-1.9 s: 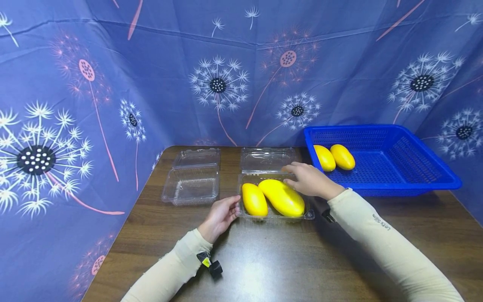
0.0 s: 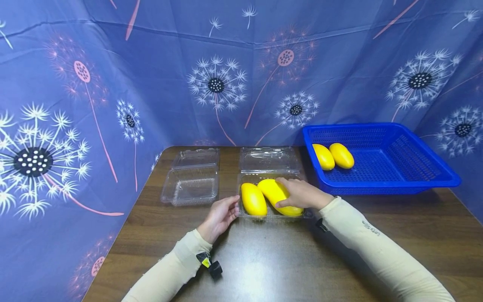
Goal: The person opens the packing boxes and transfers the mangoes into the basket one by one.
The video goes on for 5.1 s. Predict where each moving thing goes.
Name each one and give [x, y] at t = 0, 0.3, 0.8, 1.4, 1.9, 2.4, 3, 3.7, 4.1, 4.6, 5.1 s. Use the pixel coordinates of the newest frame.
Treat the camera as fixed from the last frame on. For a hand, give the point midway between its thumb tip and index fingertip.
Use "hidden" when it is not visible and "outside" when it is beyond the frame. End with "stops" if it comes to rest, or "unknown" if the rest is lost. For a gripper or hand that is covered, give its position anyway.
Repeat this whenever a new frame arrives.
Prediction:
large yellow mango: [281, 197] [281, 197] [281, 196] [282, 197] [282, 195] [283, 193] [284, 192] [287, 186] [287, 184] [289, 179] [292, 175]
right hand: [281, 193] [280, 193] [280, 193] [280, 193] [282, 191] [282, 190] [284, 187] [288, 182] [289, 179] [290, 175] [294, 171]

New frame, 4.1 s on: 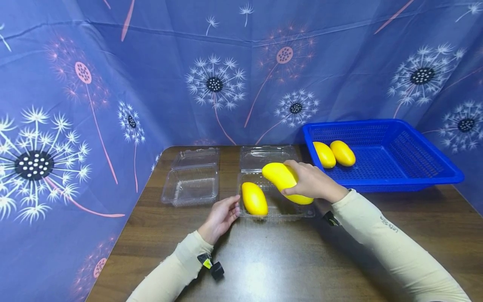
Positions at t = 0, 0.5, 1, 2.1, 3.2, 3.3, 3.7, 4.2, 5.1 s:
large yellow mango: [288, 183] [289, 178] [292, 174] [300, 166] [313, 158] [315, 157] [321, 154] [329, 148] [349, 135]
right hand: [289, 178] [290, 174] [294, 170] [303, 161] [315, 152] [317, 151] [324, 147] [333, 141] [353, 127]

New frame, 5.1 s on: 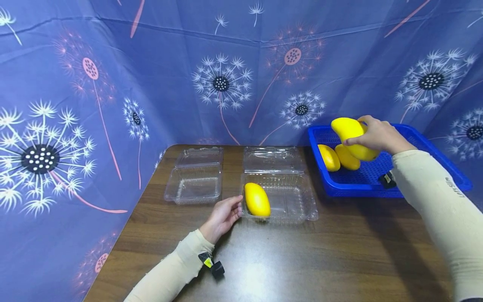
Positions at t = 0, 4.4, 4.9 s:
large yellow mango: [355, 138] hidden [373, 165]

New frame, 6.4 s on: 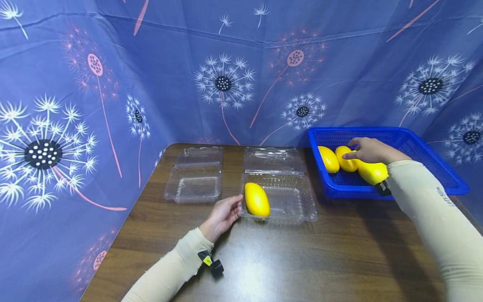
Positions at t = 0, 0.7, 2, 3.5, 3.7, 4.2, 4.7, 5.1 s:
right hand: [353, 151] [342, 154] [328, 158] [304, 165] [299, 167] [290, 171] [282, 176] [279, 182]

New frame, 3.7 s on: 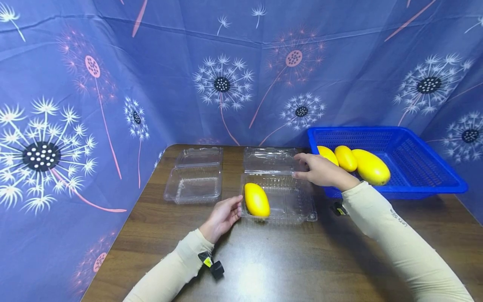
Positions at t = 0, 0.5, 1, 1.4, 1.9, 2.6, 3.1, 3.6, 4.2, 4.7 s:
right hand: [299, 167] [289, 171] [282, 177] [278, 182] [272, 185] [263, 195] [262, 190] [263, 185] [267, 177] [269, 176]

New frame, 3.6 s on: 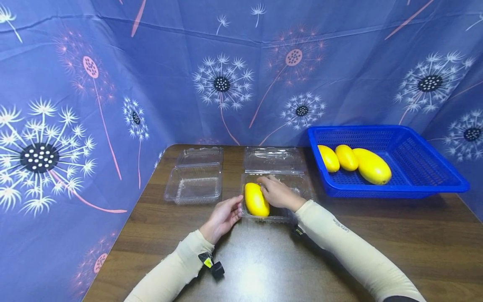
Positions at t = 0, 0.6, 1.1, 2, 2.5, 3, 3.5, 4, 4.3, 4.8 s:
small yellow mango: [257, 200] [257, 200] [257, 200] [258, 200] [257, 199] [257, 200] [259, 198] [263, 194] [266, 190] [270, 182]
right hand: [263, 185] [267, 177] [270, 176] [256, 192] [255, 194] [255, 193] [258, 192] [262, 188] [265, 184] [269, 176]

